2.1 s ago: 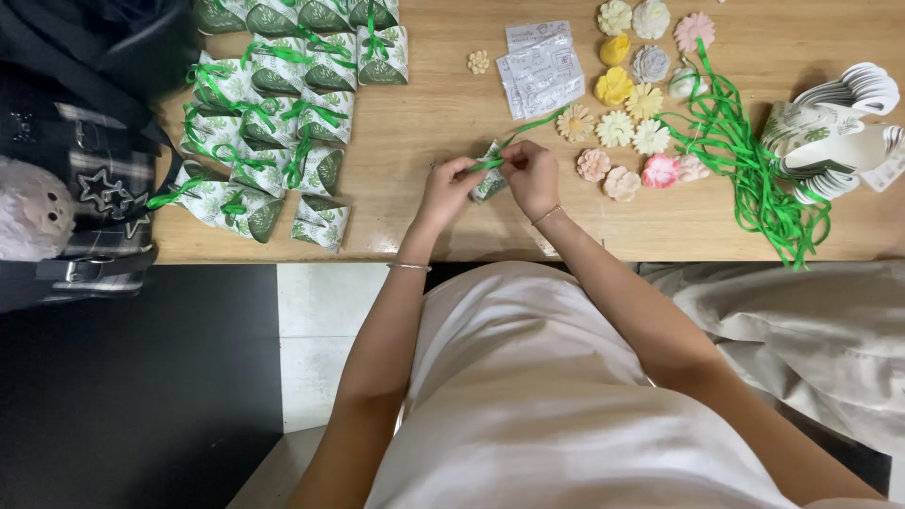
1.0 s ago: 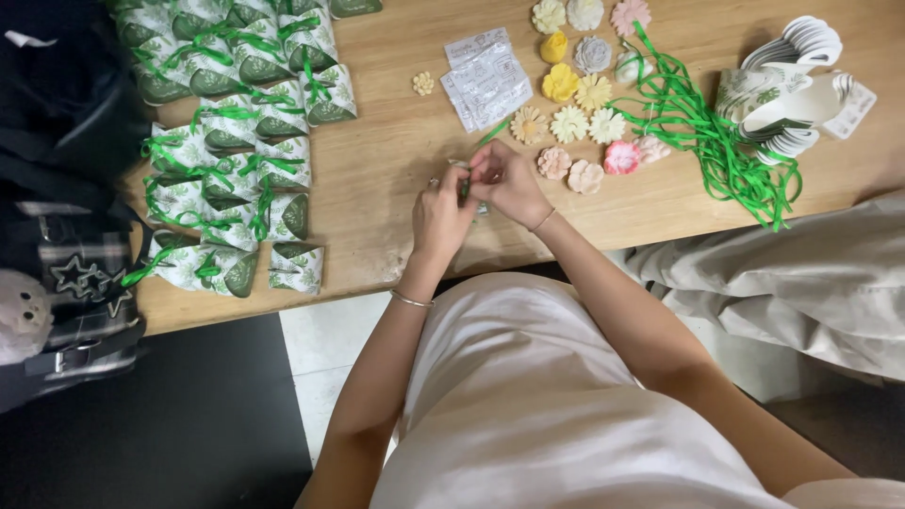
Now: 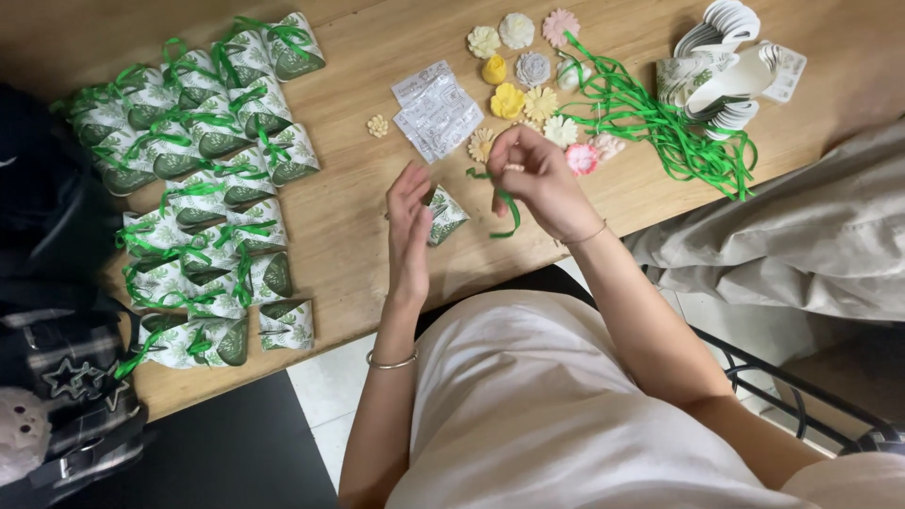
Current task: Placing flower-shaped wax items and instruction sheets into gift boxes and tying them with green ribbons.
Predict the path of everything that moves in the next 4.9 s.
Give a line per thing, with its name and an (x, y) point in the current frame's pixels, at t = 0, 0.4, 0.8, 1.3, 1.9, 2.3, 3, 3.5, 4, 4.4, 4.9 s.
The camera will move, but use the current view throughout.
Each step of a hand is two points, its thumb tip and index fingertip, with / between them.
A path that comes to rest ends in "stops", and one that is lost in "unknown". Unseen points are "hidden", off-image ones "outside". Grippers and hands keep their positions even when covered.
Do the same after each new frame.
green and white paper gift box: (444, 215) (444, 215) (444, 215) (444, 215) (444, 223) (450, 220) (438, 224) (443, 224) (462, 223) (456, 220) (469, 232)
green ribbon: (506, 201) (568, 192) (676, 106) hidden hidden hidden hidden hidden hidden hidden hidden
clear bag with instruction sheet: hidden hidden hidden hidden hidden hidden hidden hidden (446, 223) (443, 227) (475, 195)
left hand: (428, 207)/(411, 165) (530, 198)/(533, 204) (608, 81)/(603, 96) (492, 181)/(487, 171) (435, 217)/(424, 228) (439, 216)/(427, 228) (440, 238)/(426, 227) (435, 238)/(425, 223) (457, 261)/(425, 215) (457, 257)/(420, 212) (469, 212)/(456, 197)
right hand: (501, 179)/(499, 157) (642, 191)/(638, 169) (745, 143)/(744, 143) (591, 192)/(596, 173) (453, 203)/(460, 202) (457, 201)/(462, 211) (439, 230)/(448, 198) (449, 208)/(453, 195) (471, 205)/(476, 186) (449, 230)/(463, 208) (474, 195)/(463, 188)

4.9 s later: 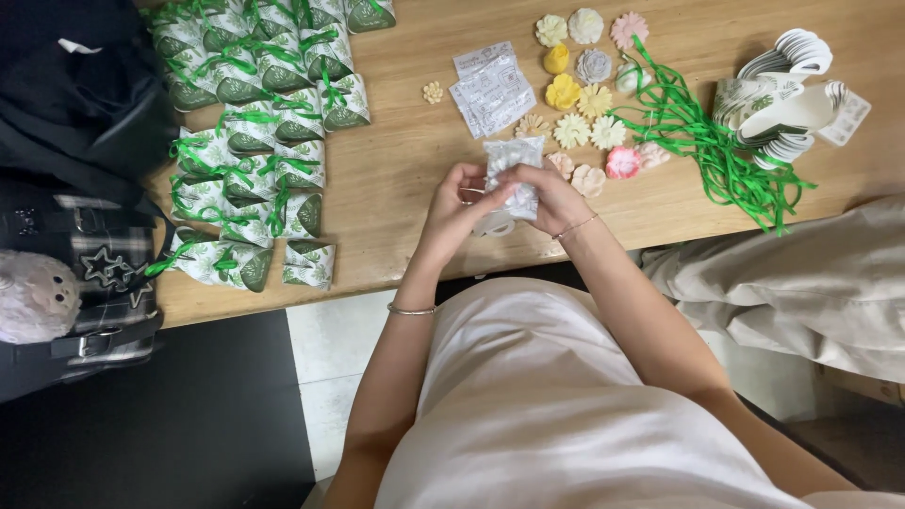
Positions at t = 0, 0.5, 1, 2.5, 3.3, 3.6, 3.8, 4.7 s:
clear bag with instruction sheet: (513, 175) (513, 183) (512, 184) (503, 154) (475, 182) (491, 180) (504, 180) (499, 145)
white and lilac wax daisy: (512, 170) (509, 175) (500, 171) (542, 167) (635, 116) (624, 122) (626, 121) outside
left hand: (505, 191)/(493, 174) (514, 196)/(505, 181) (490, 184)/(481, 172) (490, 162)/(477, 150) (452, 190)/(438, 178) (468, 184)/(457, 173) (481, 184)/(469, 173) (478, 172)/(488, 151)
right hand: (512, 175)/(503, 166) (512, 165)/(503, 163) (524, 172)/(520, 167) (572, 160)/(563, 154) (682, 102)/(645, 89) (669, 109)/(619, 103) (666, 111)/(615, 99) (574, 3)/outside

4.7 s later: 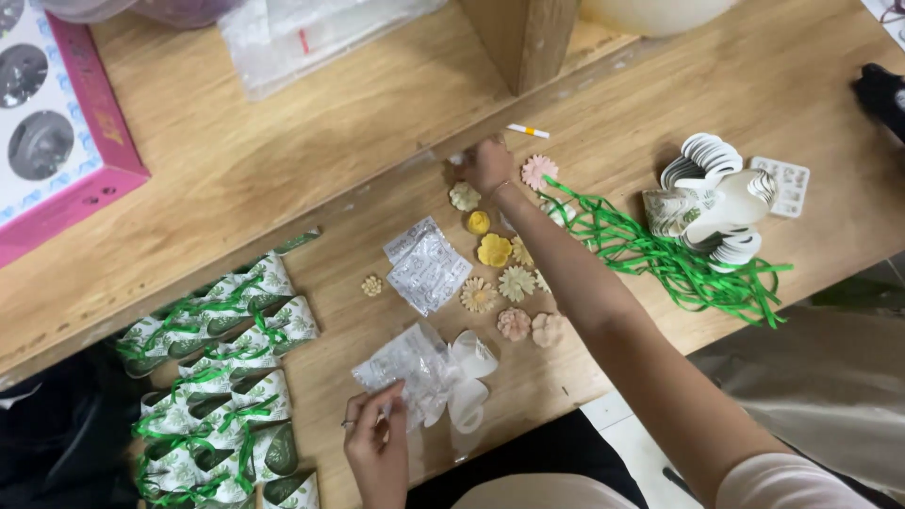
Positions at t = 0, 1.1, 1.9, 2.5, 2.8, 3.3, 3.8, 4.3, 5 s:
green and white paper gift box: (465, 379) (465, 379) hidden hidden hidden hidden hidden (435, 395) (412, 384)
clear bag with instruction sheet: (410, 370) (412, 382) (425, 411) (450, 481) (470, 452) (447, 426) (429, 406) (417, 283) (417, 279)
left hand: (397, 406)/(399, 385) (397, 442)/(360, 423) (405, 467)/(380, 437) (430, 499)/(348, 413) (425, 465)/(395, 423) (398, 451)/(370, 418) (387, 417)/(396, 416) (424, 433)/(381, 388) (383, 440)/(365, 405)
right hand: (456, 173)/(465, 156) (460, 385)/(455, 366) (462, 424)/(474, 420) (436, 465)/(435, 449) (484, 402)/(491, 399) (452, 444)/(456, 434) (437, 410)/(444, 408) (415, 270)/(431, 241) (449, 428)/(448, 427)

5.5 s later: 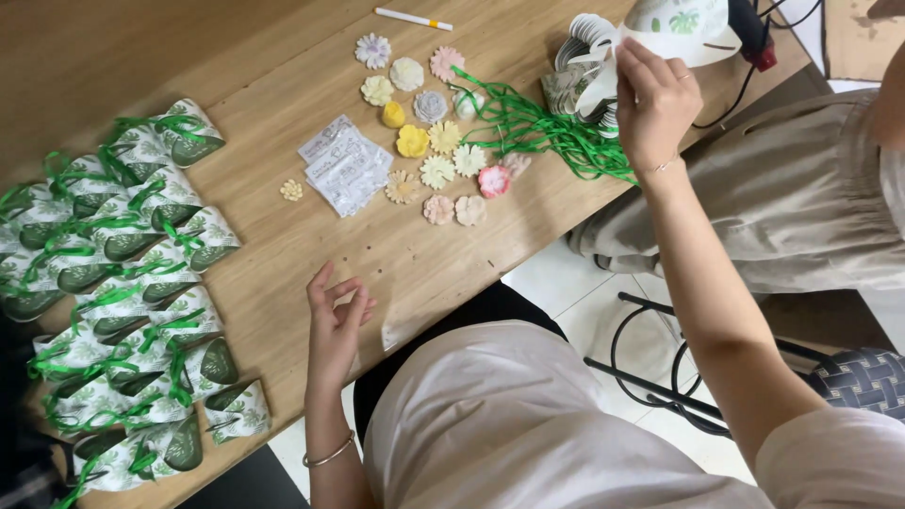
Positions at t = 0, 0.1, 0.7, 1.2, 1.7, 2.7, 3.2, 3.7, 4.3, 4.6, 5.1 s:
green and white paper gift box: (676, 31) (679, 32) (614, 62) (606, 64) stops
green and white paper gift box: (204, 238) (204, 238) (204, 238) (204, 238) (204, 238) (362, 271) (387, 277) (393, 266) (391, 268) (384, 262) (359, 254)
green ribbon: (180, 238) (180, 238) (180, 238) (180, 238) (180, 238) (343, 276) (379, 268) (390, 257) (373, 265) (351, 247) (399, 216)
left hand: (362, 292)/(330, 266) (369, 289)/(342, 262) (381, 291)/(372, 274) (392, 293)/(383, 280) (355, 314)/(336, 301) (330, 288)/(331, 280) (361, 295)/(355, 290) (373, 290)/(364, 292) (377, 295)/(368, 295) (379, 293)/(369, 291) (372, 282)/(348, 278)
right hand: (623, 70)/(617, 53) (628, 67)/(620, 56) (583, 112)/(579, 105) (592, 107)/(582, 104) (536, 145)/(539, 123) (370, 262)/(350, 253) (381, 263)/(377, 258) (396, 248)/(397, 245) (382, 270)/(388, 263) (382, 268)/(385, 263) (443, 226)/(449, 222)

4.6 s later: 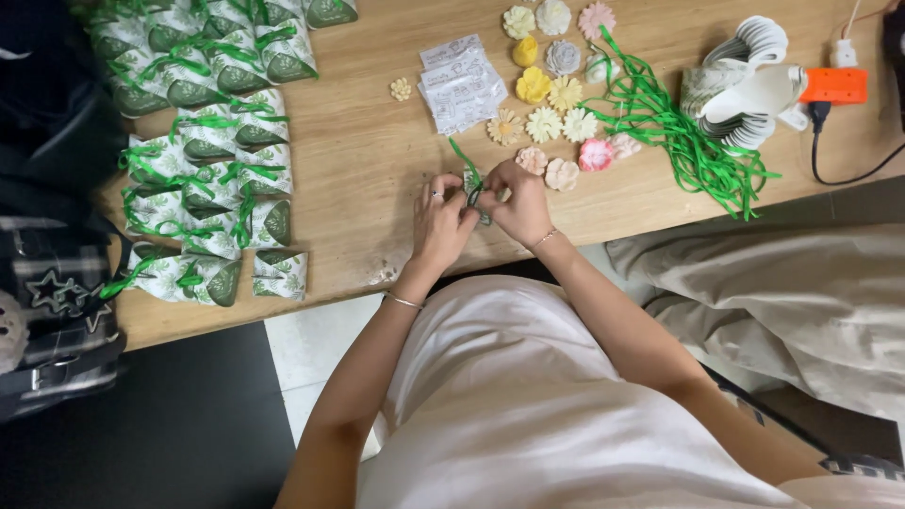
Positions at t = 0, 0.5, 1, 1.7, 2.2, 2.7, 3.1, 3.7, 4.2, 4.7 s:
green and white paper gift box: (475, 195) (456, 177) (460, 177) (460, 177) (469, 178) (466, 183) (470, 189) (481, 191) (485, 178) (482, 178)
green ribbon: (465, 161) (544, 142) (616, 198) hidden hidden hidden hidden hidden hidden hidden
left hand: (474, 213)/(465, 207) (473, 200)/(452, 187) (596, 215)/(589, 197) (619, 115)/(629, 74) (484, 195)/(455, 180) (454, 188)/(443, 183) (469, 198)/(455, 187) (461, 182)/(460, 171) (471, 184)/(468, 184) (474, 179)/(460, 161)
right hand: (490, 191)/(495, 187) (588, 165)/(596, 164) (643, 203)/(641, 197) (695, 180)/(712, 159) (470, 154)/(467, 149) (472, 186)/(470, 179) (471, 183)/(478, 178) (477, 201)/(481, 171) (503, 174)/(512, 171) (478, 177)/(485, 174)

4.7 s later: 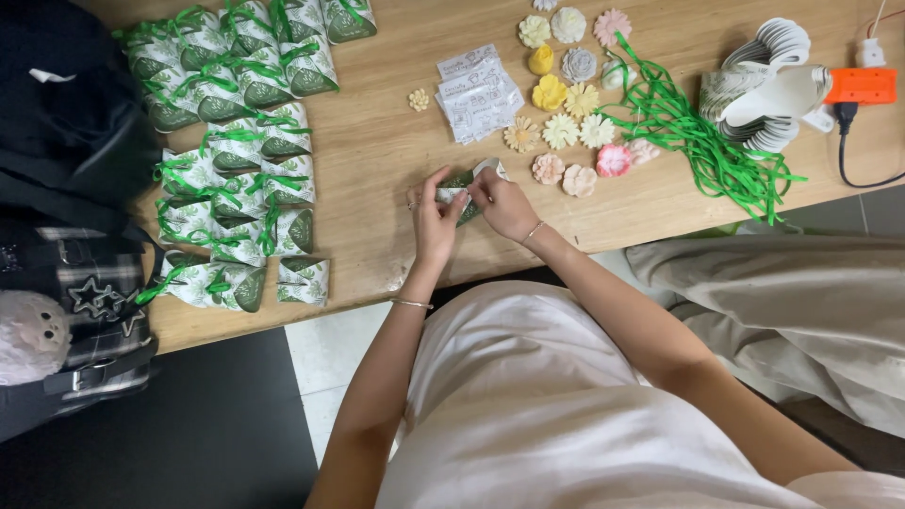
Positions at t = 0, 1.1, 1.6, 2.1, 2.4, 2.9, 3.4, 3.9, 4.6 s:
green and white paper gift box: (470, 191) (487, 203) (473, 202) stops
clear bag with instruction sheet: hidden (478, 195) (478, 174) (481, 182) (476, 177) (484, 164) (461, 163) (478, 169) (397, 160)
cream white wax flower: hidden (477, 196) (475, 162) (469, 163) (464, 160) (462, 159) (450, 154) (471, 170) (510, 145)
left hand: (465, 192)/(452, 174) (459, 196)/(427, 162) (463, 161)/(469, 157) (468, 170)/(442, 175) (462, 166)/(437, 171) (459, 167)/(430, 151) (445, 162)/(420, 139) (456, 164)/(445, 143) (358, 160)/(350, 151)
right hand: (472, 188)/(479, 185) (484, 207)/(484, 177) (496, 181)/(492, 142) (505, 170)/(492, 154) (498, 180)/(480, 167) (522, 167)/(508, 161) (523, 167)/(513, 154) (500, 170)/(490, 161) (538, 144)/(522, 136)

